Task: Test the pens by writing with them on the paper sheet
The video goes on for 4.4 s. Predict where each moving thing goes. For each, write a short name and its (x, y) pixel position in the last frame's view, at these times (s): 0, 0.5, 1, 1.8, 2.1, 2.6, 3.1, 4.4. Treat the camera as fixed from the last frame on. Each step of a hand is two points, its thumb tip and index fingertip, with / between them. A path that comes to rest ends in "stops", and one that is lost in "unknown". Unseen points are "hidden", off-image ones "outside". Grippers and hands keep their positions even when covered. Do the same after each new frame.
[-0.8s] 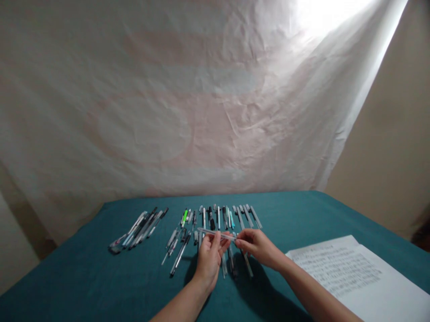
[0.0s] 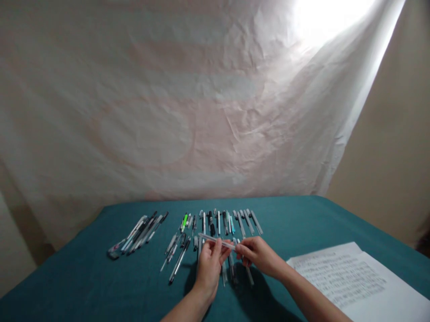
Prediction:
clear frosted pen barrel: (217, 241) (216, 241) (218, 242) (217, 241) (212, 240) (206, 236) (207, 237) (215, 241)
thin ink refill: hidden hidden hidden hidden (237, 246) (262, 249) (257, 259) (257, 267)
left hand: (221, 240)/(221, 242) (220, 240)/(221, 241) (220, 240)/(220, 241) (218, 240)/(219, 241) (215, 238)/(216, 239) (208, 235)/(211, 236) (211, 235)/(213, 236) (218, 239)/(220, 241)
right hand: (236, 246)/(238, 259) (236, 247)/(236, 254) (236, 250)/(237, 249) (239, 248)/(238, 251) (252, 253)/(253, 258) (284, 257)/(283, 261) (273, 276)/(273, 279) (251, 245)/(247, 245)

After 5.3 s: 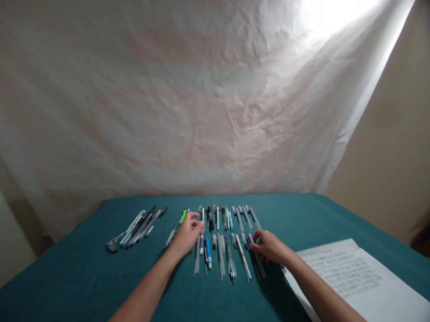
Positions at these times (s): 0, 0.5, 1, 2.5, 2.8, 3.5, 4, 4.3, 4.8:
clear pen with black grip: (147, 227) (147, 227) (150, 221) (224, 266) (229, 269) (230, 276) stops
dark pen cap: hidden hidden hidden (237, 242) (235, 237) (251, 229) (252, 237) hidden hidden
left hand: (202, 222)/(200, 218) (153, 229)/(151, 225) (155, 229)/(154, 227) (238, 243)/(242, 251) (237, 244)/(240, 253) (237, 247)/(245, 252) (233, 248)/(238, 246) stops
right hand: (252, 245)/(254, 242) (249, 243)/(253, 248) (248, 245)/(252, 248) (238, 232)/(235, 244) (235, 237)/(239, 248) (250, 223)/(249, 230) (253, 233)/(254, 234) (255, 236)/(254, 231) (245, 233)/(245, 237)

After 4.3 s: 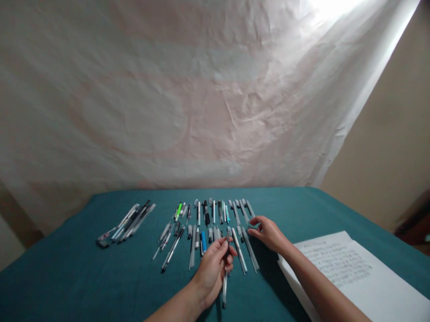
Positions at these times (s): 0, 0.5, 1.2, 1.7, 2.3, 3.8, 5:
thin ink refill: hidden hidden hidden hidden (229, 241) (247, 229) (254, 236)
left hand: (229, 243)/(233, 241) (230, 242)/(234, 244) (229, 241)/(233, 246) (232, 245)/(234, 255) (233, 247)/(237, 255) (235, 247)/(238, 255) (228, 241)/(233, 248)
right hand: (252, 230)/(251, 226) (242, 228)/(242, 232) (229, 233)/(233, 242) (234, 230)/(234, 238) (234, 232)/(234, 238) (248, 223)/(243, 220) (254, 239)/(256, 239)

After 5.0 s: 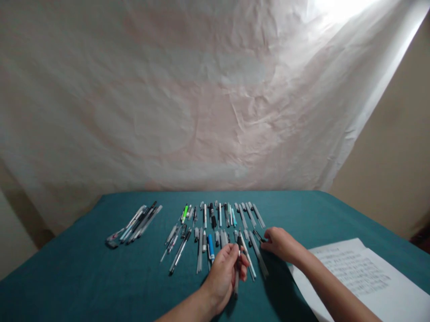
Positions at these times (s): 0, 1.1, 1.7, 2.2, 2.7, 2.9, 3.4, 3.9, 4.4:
clear pen with black grip: (237, 270) (243, 271) (240, 267) (241, 262) (244, 264) (250, 259) (264, 256) (276, 255) (271, 257)
thin ink refill: (263, 240) (271, 230) (271, 249) (275, 258) (277, 263) (277, 263) (277, 263) hidden hidden
left hand: (238, 245)/(242, 252) (245, 249)/(246, 257) (238, 243)/(243, 249) (237, 240)/(241, 244) (237, 239)/(241, 244) (239, 238)/(242, 241) (234, 235)/(234, 232) (168, 212)/(167, 208) (155, 221)/(154, 217)
right hand: (262, 243)/(265, 243) (272, 209)/(270, 216) (259, 229)/(263, 237) (264, 245)/(265, 240) (262, 240)/(265, 241) (252, 242)/(253, 248) (255, 244)/(258, 246) (270, 245)/(269, 244) (265, 242)/(268, 244)

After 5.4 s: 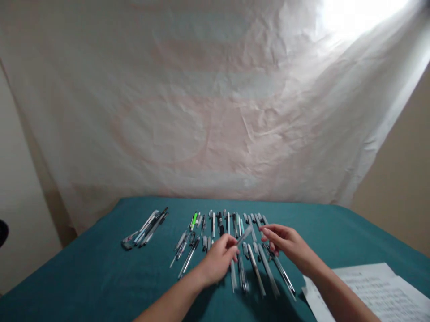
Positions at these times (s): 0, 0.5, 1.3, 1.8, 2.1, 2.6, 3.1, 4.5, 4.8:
frosted white pen barrel: (234, 246) (242, 259) (240, 269) (238, 270) (241, 281) (241, 278) (244, 274) (227, 235) (229, 236)
frosted pen cap: (248, 232) (253, 243) (248, 245) (247, 244) (275, 231) (277, 244) (280, 247) stops
left hand: (236, 246)/(238, 245) (250, 254)/(252, 259) (246, 249)/(252, 259) (245, 248)/(253, 260) (244, 250)/(250, 254) (244, 250)/(250, 252) (241, 248)/(248, 249) (226, 233)/(225, 234) (228, 234)/(226, 235)
right hand: (266, 230)/(260, 232) (254, 237)/(251, 243) (248, 245)/(248, 257) (251, 240)/(249, 250) (271, 229)/(271, 233) (278, 243)/(278, 244) (274, 236)/(276, 240) (248, 245)/(250, 255) (251, 240)/(249, 257)

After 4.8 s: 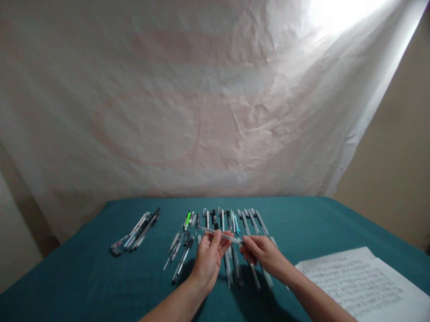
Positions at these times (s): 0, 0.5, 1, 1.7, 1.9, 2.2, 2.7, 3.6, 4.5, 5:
frosted white pen barrel: (222, 234) (222, 235) (222, 236) (222, 236) (222, 236) (221, 235) (220, 236) (215, 231) (233, 248) (241, 259)
thin ink refill: hidden hidden hidden hidden hidden hidden hidden (283, 242) (284, 264) hidden
left hand: (221, 232)/(220, 233) (220, 232)/(221, 233) (220, 232)/(220, 233) (219, 232)/(220, 234) (219, 233)/(220, 234) (219, 232)/(220, 234) (217, 231)/(218, 233) (214, 230)/(214, 231) (230, 239)/(232, 239) (239, 247)/(241, 240)
right hand: (244, 236)/(243, 253) (243, 242)/(243, 252) (243, 238)/(243, 252) (243, 240)/(242, 254) (241, 244)/(243, 252) (241, 244)/(243, 252) (243, 245)/(243, 254) (302, 250)/(302, 254) (275, 243)/(278, 247) (244, 253)/(241, 259)

